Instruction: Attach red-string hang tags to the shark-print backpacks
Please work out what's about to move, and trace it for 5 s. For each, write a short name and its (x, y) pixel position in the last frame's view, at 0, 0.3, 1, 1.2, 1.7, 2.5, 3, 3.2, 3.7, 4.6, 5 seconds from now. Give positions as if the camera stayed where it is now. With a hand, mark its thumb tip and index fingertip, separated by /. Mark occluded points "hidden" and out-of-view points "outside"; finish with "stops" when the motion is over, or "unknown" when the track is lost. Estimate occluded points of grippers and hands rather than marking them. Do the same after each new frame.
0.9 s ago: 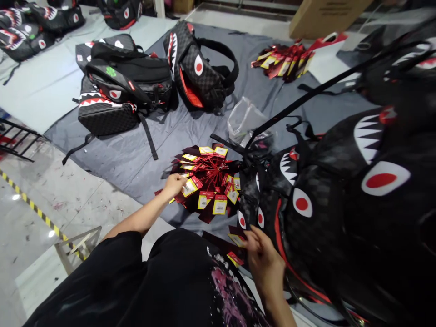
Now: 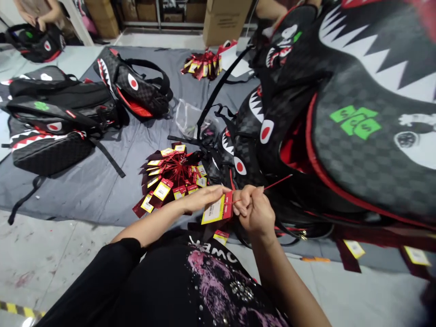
red and yellow hang tag with red string: (217, 209) (244, 221) (284, 258) (287, 254) (287, 248) (291, 250) (285, 242) (282, 238) (272, 231) (267, 232) (251, 213)
left hand: (225, 188)/(233, 197) (241, 220)/(240, 221) (258, 254)/(259, 235) (257, 253)/(257, 233) (255, 246)/(254, 228) (256, 246)/(259, 227) (255, 242)/(257, 224) (255, 240)/(254, 223) (252, 236)/(252, 220) (249, 232)/(248, 216) (230, 213)/(234, 201)
right hand: (260, 183)/(246, 205) (274, 194)/(258, 200) (293, 189)/(278, 201) (292, 186)/(278, 198) (285, 182)/(267, 194) (281, 181)/(264, 192) (278, 179)/(260, 190) (275, 179)/(260, 190) (268, 177)/(254, 188) (264, 177)/(252, 189) (270, 179)/(255, 189)

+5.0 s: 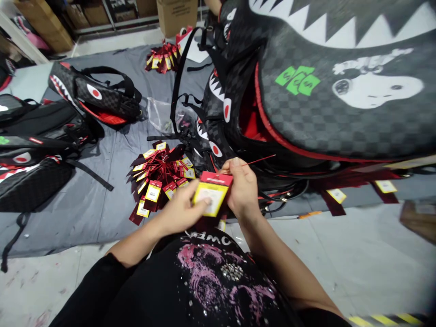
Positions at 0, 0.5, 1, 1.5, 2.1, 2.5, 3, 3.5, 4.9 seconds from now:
red and yellow hang tag with red string: (212, 194) (184, 191) (206, 188) (224, 189) (225, 204) (223, 189) (227, 203) (227, 196) (227, 196)
left hand: (208, 199)/(211, 186) (199, 196)/(201, 195) (209, 184)/(210, 186) (223, 182)/(231, 183) (232, 204)/(235, 182) (221, 172)/(220, 173) (233, 183)/(242, 183) (234, 178)/(236, 178) (229, 190)/(228, 193)
right hand: (234, 156)/(226, 169) (191, 199)/(194, 208) (227, 191)/(227, 180) (241, 188)/(238, 183) (258, 178)/(251, 180) (242, 177)/(234, 176) (246, 180)/(246, 184) (239, 185)/(236, 186) (240, 187)/(234, 194)

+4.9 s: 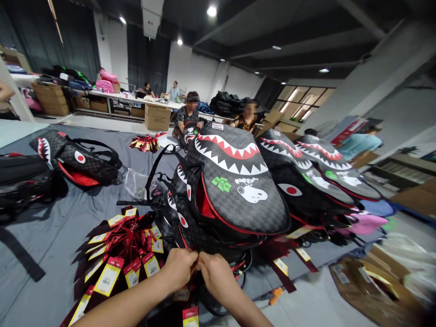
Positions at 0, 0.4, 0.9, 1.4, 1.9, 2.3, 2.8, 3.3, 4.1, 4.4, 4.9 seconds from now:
red and yellow hang tag with red string: (194, 271) (191, 271) (195, 263) (200, 264) (199, 266) (193, 268) (191, 264) (192, 262) (196, 252) (198, 263) (193, 264)
left hand: (196, 264)/(195, 268) (190, 264)/(191, 274) (193, 252)/(197, 259) (194, 254)/(196, 258) (202, 262)/(204, 265) (178, 248)/(180, 248) (192, 254)/(191, 254) (196, 250)/(194, 254) (199, 258)/(204, 258) (197, 251)/(201, 256) (195, 257)/(200, 261)
right hand: (204, 259)/(200, 268) (202, 262)/(200, 271) (207, 259)/(201, 263) (208, 251)/(201, 255) (207, 250)/(203, 255) (209, 248)/(208, 251) (205, 247)/(205, 252) (201, 253)/(203, 259) (207, 254)/(205, 260) (207, 255)/(205, 261) (203, 256)/(201, 264)

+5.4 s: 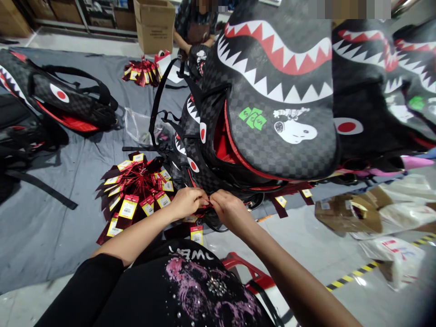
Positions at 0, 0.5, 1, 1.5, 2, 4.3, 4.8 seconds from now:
red and yellow hang tag with red string: (203, 206) (203, 205) (203, 205) (203, 206) (202, 202) (184, 188) (187, 189)
left hand: (206, 200)/(207, 203) (207, 204)/(204, 203) (208, 202)/(203, 203) (201, 202)/(203, 204) (206, 200)/(201, 201) (170, 182)/(173, 175) (142, 178)/(140, 170)
right hand: (213, 199)/(211, 207) (211, 200)/(209, 206) (211, 200)/(209, 205) (208, 198)/(206, 199) (216, 199)/(212, 198) unknown

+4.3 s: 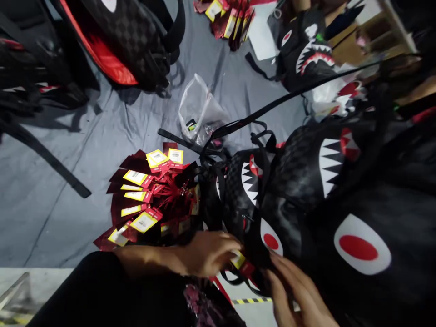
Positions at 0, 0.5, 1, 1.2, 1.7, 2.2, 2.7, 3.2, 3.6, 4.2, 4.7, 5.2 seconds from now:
red and yellow hang tag with red string: (241, 263) (248, 272) (248, 272) (248, 272) hidden hidden hidden hidden hidden hidden hidden hidden
red and yellow hang tag with red string: hidden (186, 228) (183, 228) (181, 232) (241, 275) (254, 291) (255, 294) (252, 291) (267, 304) (279, 300) (284, 304) (278, 300)
left hand: (235, 260)/(246, 253) (180, 203)/(181, 191) (180, 188)/(180, 174) (182, 190)/(175, 169) (272, 294)/(271, 287) (300, 295)/(306, 295) (314, 300)/(310, 291) (338, 323)/(331, 323) outside outside outside (315, 326)/(313, 321)

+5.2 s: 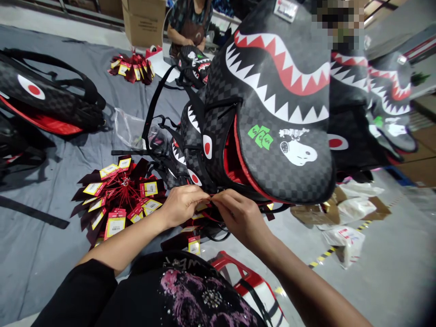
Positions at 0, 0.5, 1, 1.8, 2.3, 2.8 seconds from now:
red and yellow hang tag with red string: (202, 206) (201, 209) (198, 209) (198, 195) (201, 200) (186, 184)
left hand: (203, 198)/(210, 200) (206, 198)/(210, 201) (204, 199)/(208, 203) (204, 202)/(201, 208) (210, 202)/(204, 203) (200, 202)/(204, 202)

